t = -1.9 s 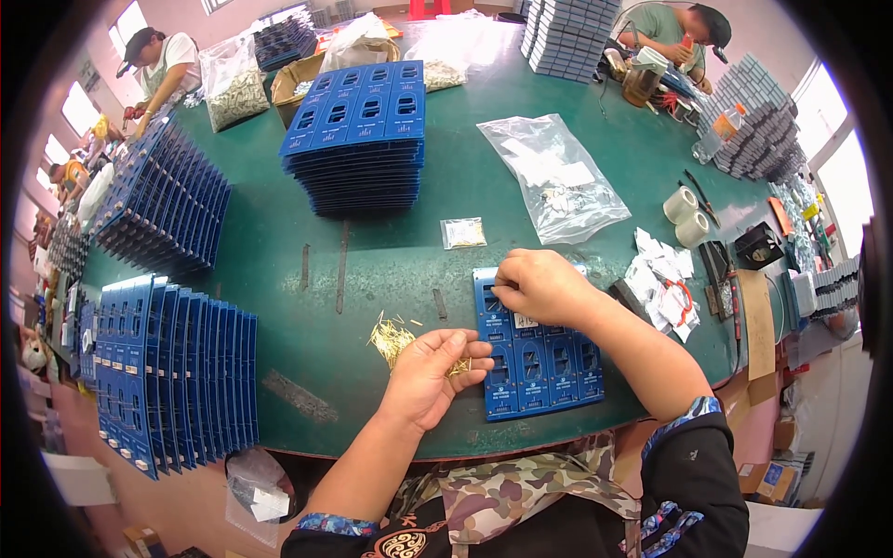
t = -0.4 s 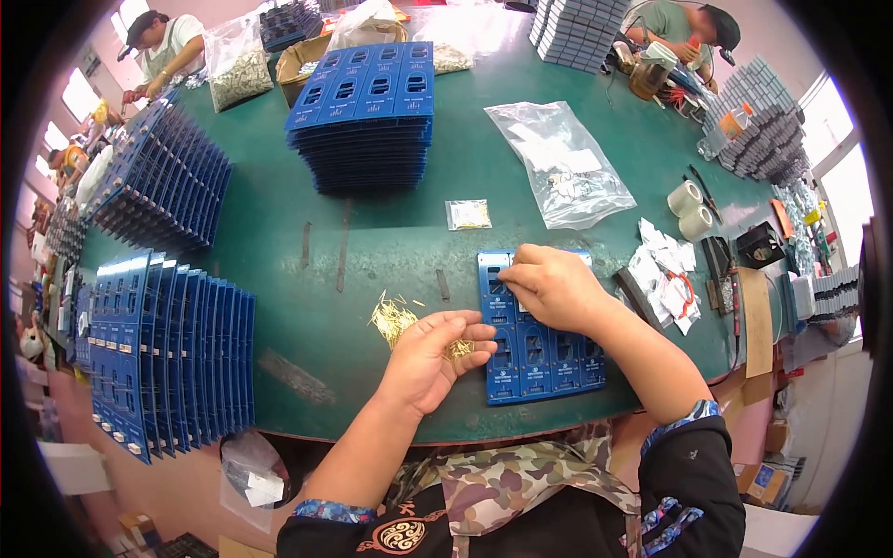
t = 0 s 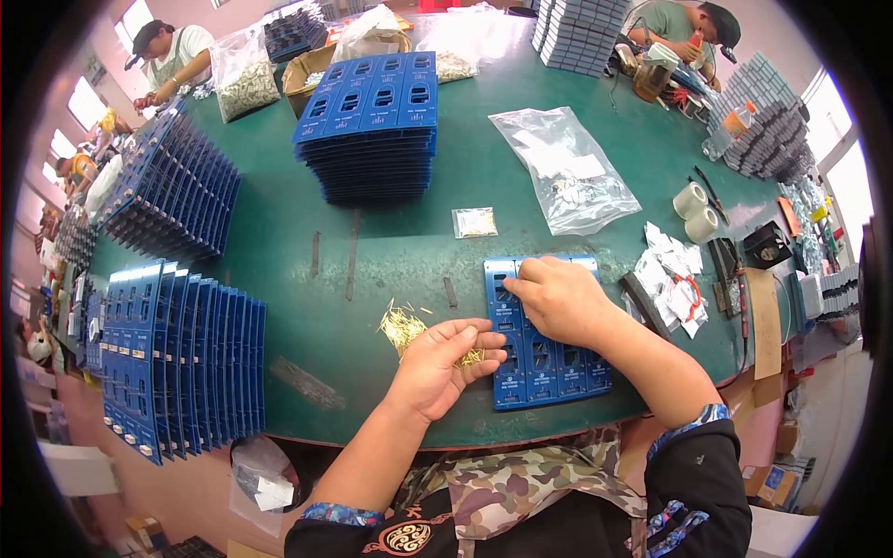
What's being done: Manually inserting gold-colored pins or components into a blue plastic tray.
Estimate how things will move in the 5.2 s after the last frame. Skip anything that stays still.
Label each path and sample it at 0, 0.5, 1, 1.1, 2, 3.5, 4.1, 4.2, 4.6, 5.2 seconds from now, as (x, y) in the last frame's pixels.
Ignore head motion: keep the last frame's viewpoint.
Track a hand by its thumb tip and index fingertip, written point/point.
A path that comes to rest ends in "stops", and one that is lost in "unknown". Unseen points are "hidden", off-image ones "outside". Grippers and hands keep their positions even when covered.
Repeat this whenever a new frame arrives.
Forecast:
right hand: (527, 298)/(513, 288) (520, 302)/(509, 291) (483, 332)/(481, 326) (484, 331)/(484, 324) (486, 343)/(487, 330) (514, 280)/(518, 279) (518, 286)/(515, 281) (521, 291)/(516, 284) (527, 297)/(517, 287) (507, 314)/(495, 300)

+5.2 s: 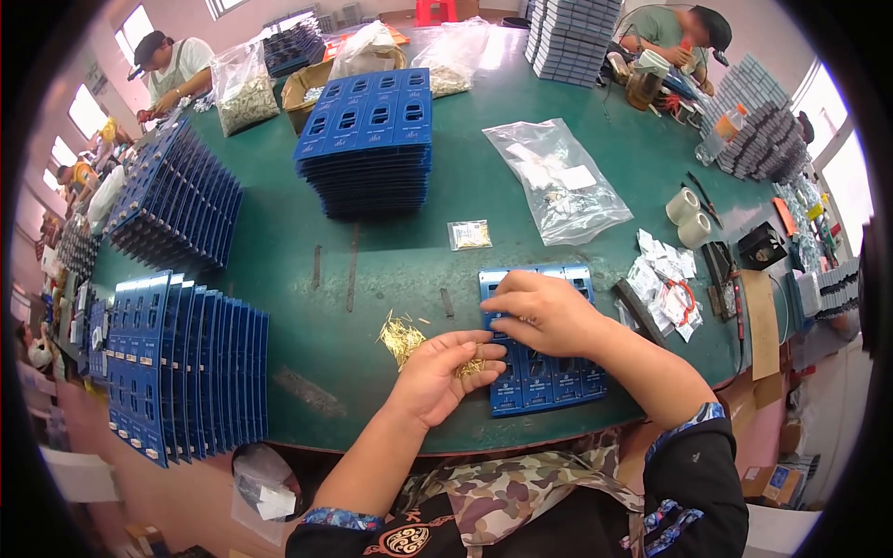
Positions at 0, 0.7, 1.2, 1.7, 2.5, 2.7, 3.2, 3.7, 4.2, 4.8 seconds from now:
handful of gold pins: (470, 367) (472, 364) (467, 361) (466, 361) (446, 344) (442, 345) (447, 344) (467, 365) (478, 363) (481, 366)
left hand: (471, 343)/(488, 337) (473, 335)/(487, 334) (467, 338)/(479, 333) (466, 336)/(476, 334) (441, 323)/(451, 314) (433, 320)/(441, 311) (438, 320)/(445, 313) (473, 328)/(479, 334) (484, 331)/(492, 335) (490, 335)/(499, 337)
right hand: (503, 323)/(492, 310) (516, 280)/(521, 278) (511, 287)/(516, 283) (510, 289)/(514, 286) (495, 359)/(484, 344) (476, 371)/(466, 362) (472, 356)/(469, 348) (558, 294)/(561, 296) (542, 302)/(547, 301) (543, 318)/(544, 310)

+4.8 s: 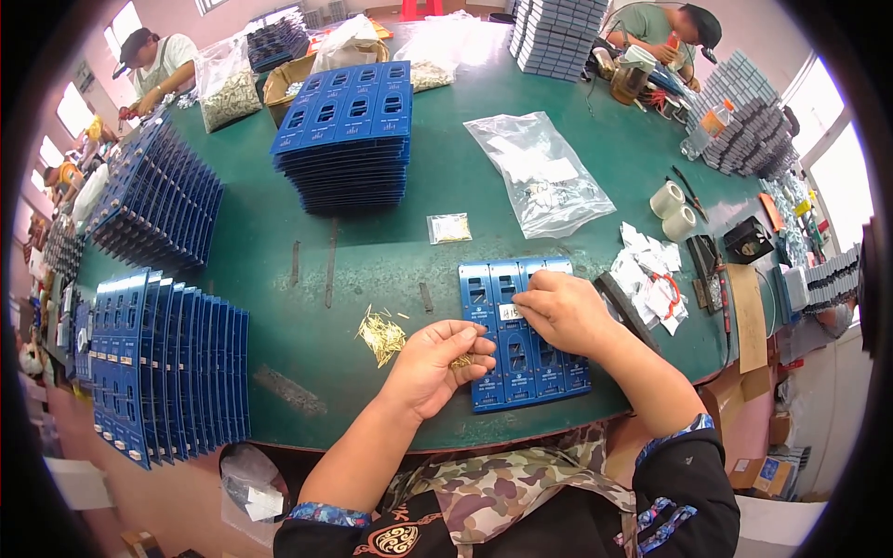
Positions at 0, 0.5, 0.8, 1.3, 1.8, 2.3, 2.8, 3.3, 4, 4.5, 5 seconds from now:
left hand: (470, 330)/(479, 332) (479, 342)/(490, 348) (472, 331)/(487, 333) (457, 327)/(468, 321) (452, 322)/(469, 322) (451, 323)/(468, 319) (451, 317)/(468, 325) (441, 306)/(452, 331) (447, 308)/(455, 333) (449, 312)/(460, 328) (457, 321)/(469, 323)
right hand: (524, 312)/(525, 304) (494, 344)/(494, 337) (513, 301)/(516, 299) (522, 294)/(526, 291) (521, 296)/(526, 294) (525, 308)/(523, 300) (489, 325)/(484, 309) (473, 335)/(475, 319) (471, 344)/(465, 331) (526, 274)/(528, 273) (518, 281)/(522, 280)

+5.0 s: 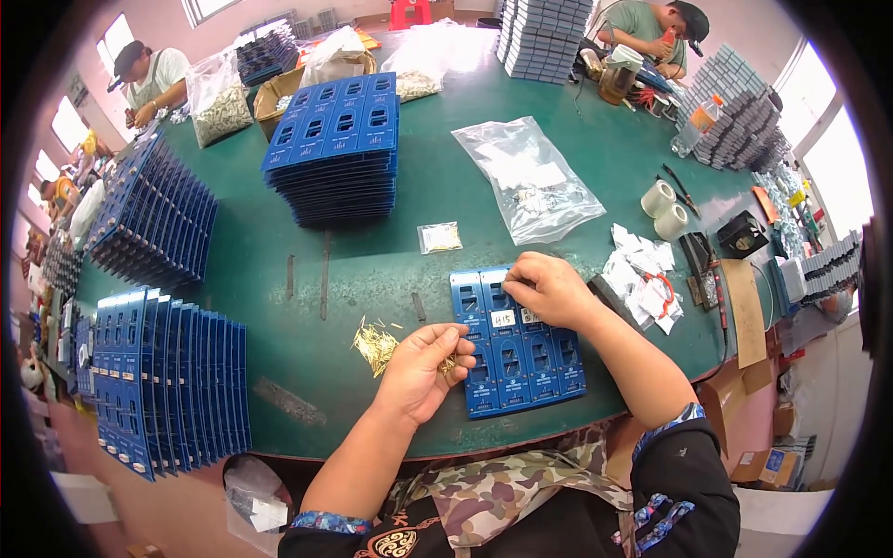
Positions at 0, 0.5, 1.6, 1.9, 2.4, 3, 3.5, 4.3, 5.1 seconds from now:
left hand: (451, 330)/(462, 331) (449, 332)/(459, 331) (449, 332)/(461, 328) (452, 332)/(463, 328) (456, 334)/(469, 328) (458, 335)/(471, 329) (465, 348)/(478, 350) (444, 330)/(452, 321) (437, 327)/(451, 323)
right hand: (510, 287)/(514, 286) (511, 293)/(513, 288) (526, 303)/(507, 293) (532, 311)/(516, 304) (533, 312)/(520, 304) (527, 312)/(514, 303) (482, 346)/(478, 340) (513, 290)/(519, 287) (515, 302)/(512, 295)

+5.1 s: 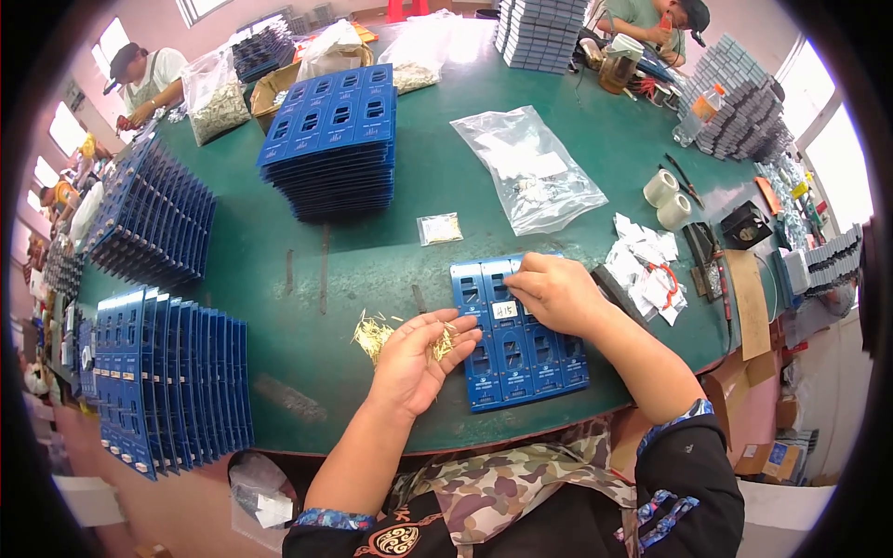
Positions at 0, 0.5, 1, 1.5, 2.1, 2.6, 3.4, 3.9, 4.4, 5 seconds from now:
handful of gold pins: (442, 342) (446, 349) (444, 354) (454, 360) stops
left hand: (439, 319)/(453, 314) (444, 316)/(459, 321) (443, 316)/(453, 324) (460, 329)/(471, 327) (459, 326)/(466, 329) stops
right hand: (518, 292)/(515, 286) (493, 313)/(488, 299) (471, 319)/(460, 307) (474, 326)/(464, 315) (491, 295)/(495, 296) (512, 274)/(516, 271) (512, 277)/(517, 273) (512, 277)/(517, 274) (517, 287)/(514, 277) (522, 288)/(515, 279)

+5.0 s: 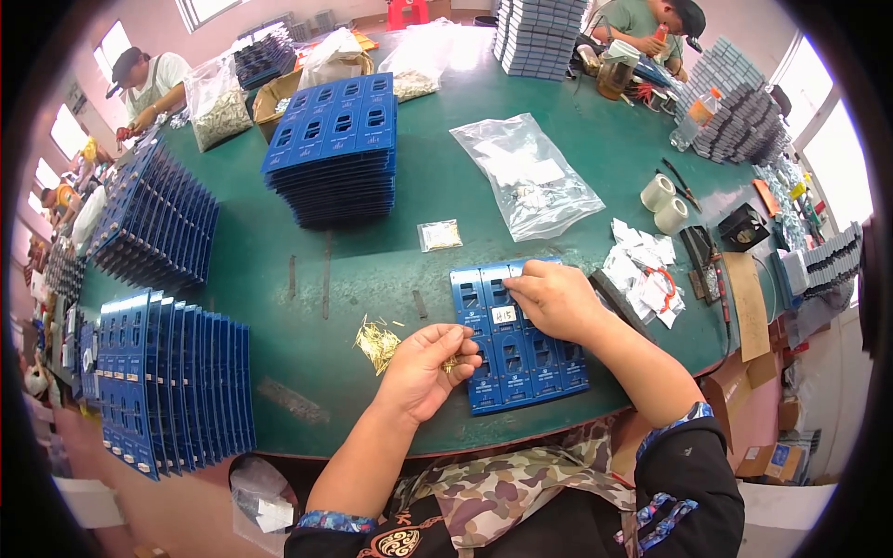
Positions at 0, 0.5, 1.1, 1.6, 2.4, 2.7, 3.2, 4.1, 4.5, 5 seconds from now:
handful of gold pins: (451, 364) (467, 370) (487, 349) (487, 349) (487, 352) (487, 352) (489, 356) (491, 362) stops
left hand: (455, 329)/(466, 333) (473, 335)/(484, 342) (494, 311)/(509, 318) (494, 312)/(511, 320) (498, 314)/(510, 320) (494, 313)/(505, 325) (502, 321)/(512, 321) (503, 323)/(511, 336) (504, 325)/(510, 338) (510, 330)/(515, 347)
right hand: (521, 294)/(514, 285) (497, 334)/(493, 321) (548, 287)/(549, 285) (542, 294)/(544, 293) (540, 295)/(543, 293) (541, 295)/(543, 293) (540, 301)/(544, 298) (550, 307)/(543, 294) (550, 312)/(544, 304) (541, 318)/(531, 306)

